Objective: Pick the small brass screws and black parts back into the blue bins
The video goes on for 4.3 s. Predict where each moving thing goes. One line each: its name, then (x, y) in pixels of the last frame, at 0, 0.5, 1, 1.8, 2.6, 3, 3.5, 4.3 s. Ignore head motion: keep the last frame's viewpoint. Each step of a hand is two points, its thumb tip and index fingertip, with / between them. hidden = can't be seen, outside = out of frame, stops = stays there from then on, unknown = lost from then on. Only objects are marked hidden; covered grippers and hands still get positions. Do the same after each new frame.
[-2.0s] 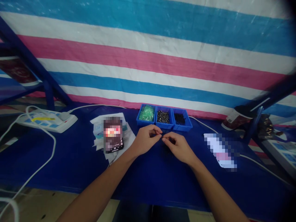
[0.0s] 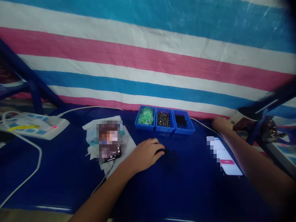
small black part: hidden (203, 116) (185, 123) (167, 143) hidden hidden hidden hidden
small black part: hidden hidden hidden hidden hidden hidden (163, 149) (166, 142)
left hand: (164, 153)/(167, 150) (165, 154)/(168, 152) (164, 153)/(165, 154) (165, 145)/(166, 146) (167, 155)/(167, 150) (163, 154)/(164, 155) (161, 151)/(161, 152) (166, 146)/(171, 140)

